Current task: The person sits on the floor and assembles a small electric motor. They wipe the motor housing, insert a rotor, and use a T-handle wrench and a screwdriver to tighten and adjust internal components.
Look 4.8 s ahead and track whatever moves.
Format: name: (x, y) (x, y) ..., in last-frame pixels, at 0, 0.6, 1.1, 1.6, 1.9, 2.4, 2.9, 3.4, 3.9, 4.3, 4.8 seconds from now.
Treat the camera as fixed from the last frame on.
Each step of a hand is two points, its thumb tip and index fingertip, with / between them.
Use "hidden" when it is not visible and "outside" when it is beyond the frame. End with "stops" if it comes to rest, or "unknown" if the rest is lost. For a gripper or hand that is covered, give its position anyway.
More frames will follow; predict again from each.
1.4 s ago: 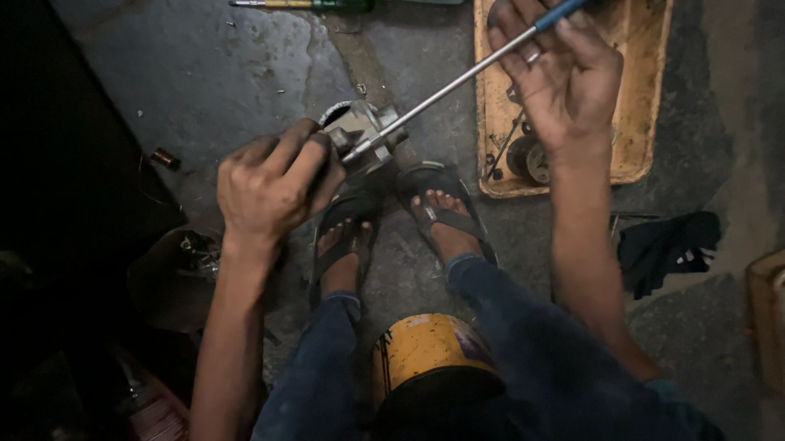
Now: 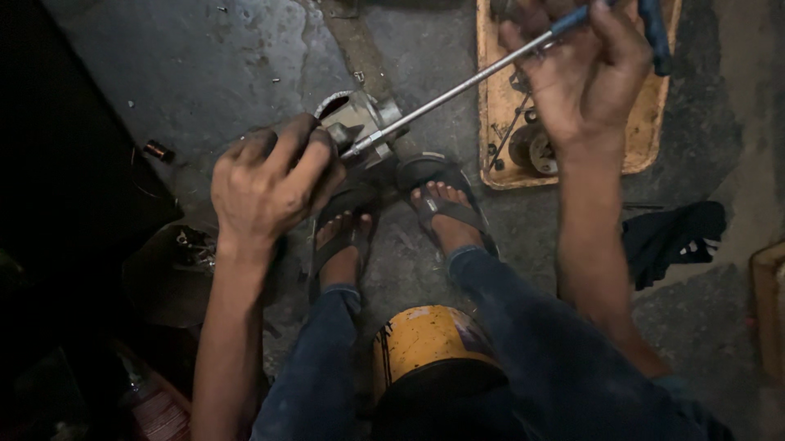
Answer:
T-handle wrench with blue grip: (503, 62) (500, 67) (499, 72) (497, 66) (498, 70) (498, 64) (501, 70) (494, 69) (496, 72) (491, 78) (490, 72)
left hand: (341, 155)/(313, 146) (329, 152)/(318, 141) (337, 148)/(324, 136) (335, 146)/(322, 136) (337, 147)/(324, 134) (345, 147)/(324, 133) (339, 140)/(326, 124) (341, 145)/(321, 127) (338, 144)/(320, 129) stops
right hand: (600, 19)/(572, 16) (589, 37)/(573, 28) (588, 33)/(578, 13) (586, 30)/(566, 18) (587, 25)/(571, 15) (582, 19)/(571, 17) (596, 11)/(581, 21) (575, 22)/(565, 25) (580, 26)/(570, 19) (583, 32)/(563, 27) (594, 24)/(577, 18)

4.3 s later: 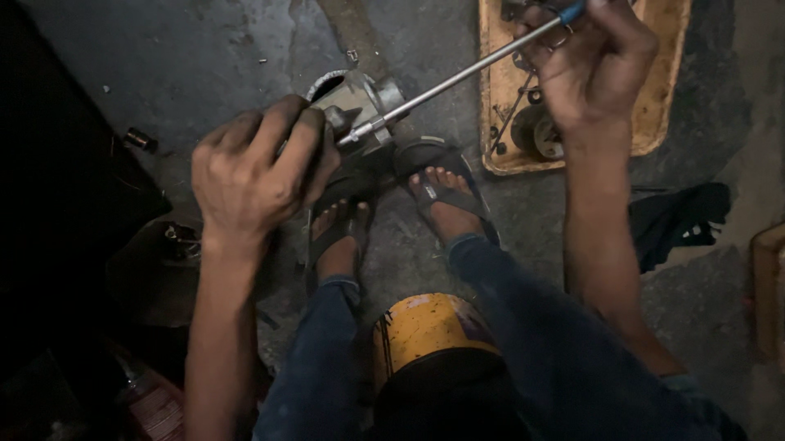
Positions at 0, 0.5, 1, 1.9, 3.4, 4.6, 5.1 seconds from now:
left hand: (326, 130)/(308, 116) (327, 132)/(307, 117) (325, 130)/(305, 118) (319, 129)/(304, 117) (324, 130)/(303, 105) (326, 146)/(325, 112) (308, 137)/(312, 112)
right hand: (600, 4)/outside outside outside outside outside/(614, 2) outside outside/(601, 13)

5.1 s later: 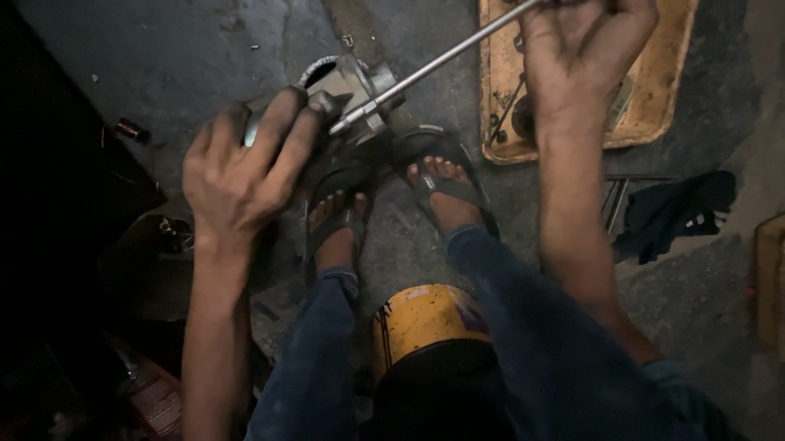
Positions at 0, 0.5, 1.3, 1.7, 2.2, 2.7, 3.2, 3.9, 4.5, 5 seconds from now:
T-handle wrench with blue grip: (491, 28) (498, 33) (510, 41) (507, 32) (506, 44) (563, 69) (564, 64) (510, 30) (500, 28) (514, 39)
silver metal motor housing assembly: (319, 110) (320, 107) (319, 108) (317, 110) (319, 110) (323, 117) (328, 127) (325, 129) (325, 127) (324, 121)
left hand: (303, 127)/(307, 101) (302, 133)/(311, 107) (313, 132)/(315, 96) (324, 131)/(311, 96) (312, 125)/(313, 97) (312, 139)/(314, 118) (321, 159)/(327, 141) (312, 159)/(320, 142) (319, 159)/(324, 140) (329, 162)/(333, 142)

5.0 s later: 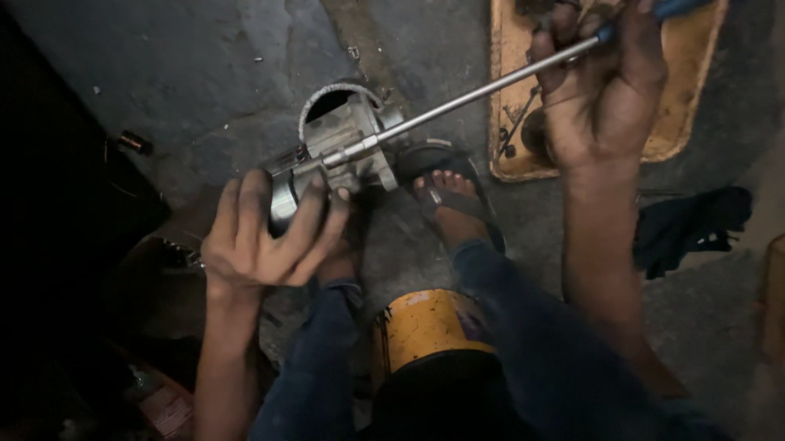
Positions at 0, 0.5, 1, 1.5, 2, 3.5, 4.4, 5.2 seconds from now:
T-handle wrench with blue grip: (521, 74) (523, 60) (529, 59) (612, 106) (518, 132) (392, 60) stops
silver metal motor housing assembly: (329, 157) (326, 159) (325, 159) (327, 160) (327, 162) (330, 169) (337, 177) (333, 178)
left hand: (333, 195)/(337, 179) (318, 184)/(341, 179) (325, 186)/(343, 180) (328, 190)/(343, 183) (329, 192)/(343, 183) (311, 236)/(279, 198) (354, 227)/(297, 183) (366, 237)/(334, 194)
right hand: (644, 21)/(612, 7) (630, 22)/(622, 4) (648, 6)/(619, 16) (749, 18)/(693, 45) (492, 149)/(483, 138) (335, 233)/(308, 176) (384, 175)/(371, 165) (370, 177)/(364, 162)

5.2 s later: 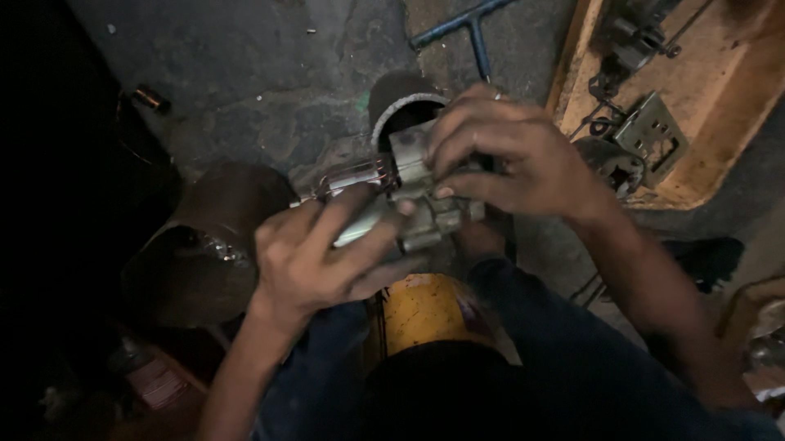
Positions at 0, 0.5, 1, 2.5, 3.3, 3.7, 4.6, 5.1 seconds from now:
T-handle wrench with blue grip: (485, 71) (485, 71) (485, 71) (566, 71) (569, 76) (569, 70) (573, 70) (589, 77)
silver metal motor housing assembly: (399, 190) (400, 182) (403, 172) (397, 163) stops
left hand: (421, 257)/(402, 211) (422, 257)/(422, 211) (415, 218)/(432, 179) (401, 206)/(370, 173) (405, 203)/(365, 170) (407, 207)/(360, 166) (409, 208)/(360, 170) (415, 207)/(369, 168)
right hand: (437, 195)/(435, 179) (429, 178)/(427, 164) (418, 151)/(407, 134) (734, 83)/(703, 96) (732, 69)/(705, 85) (719, 61)/(695, 76) (709, 59)/(697, 92) (722, 75)/(705, 80)

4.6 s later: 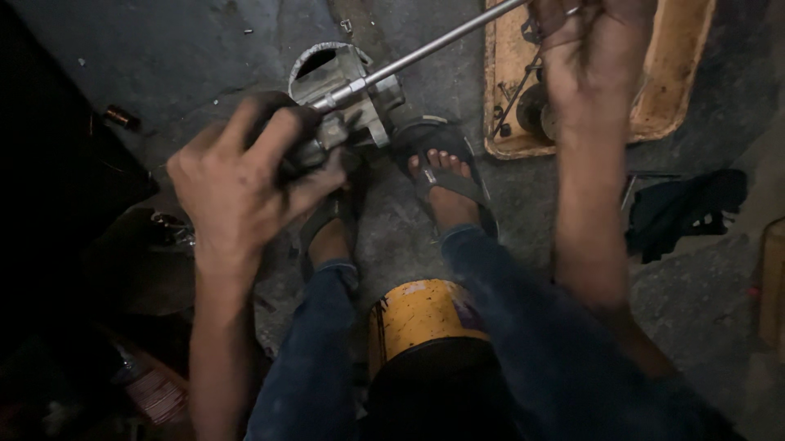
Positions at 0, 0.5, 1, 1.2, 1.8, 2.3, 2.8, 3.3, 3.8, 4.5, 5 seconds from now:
T-handle wrench with blue grip: (488, 15) (493, 10) outside (503, 12) (497, 12) (497, 17) (508, 4) (496, 8) outside outside (499, 1)
left hand: (343, 165)/(287, 133) (349, 163)/(294, 128) (348, 163)/(296, 123) (348, 162)/(298, 125) (343, 157)/(302, 120) (340, 162)/(303, 115) (339, 161)/(304, 115) (338, 155)/(308, 112) stops
right hand: outside/(607, 1) outside outside outside outside outside outside outside outside outside outside

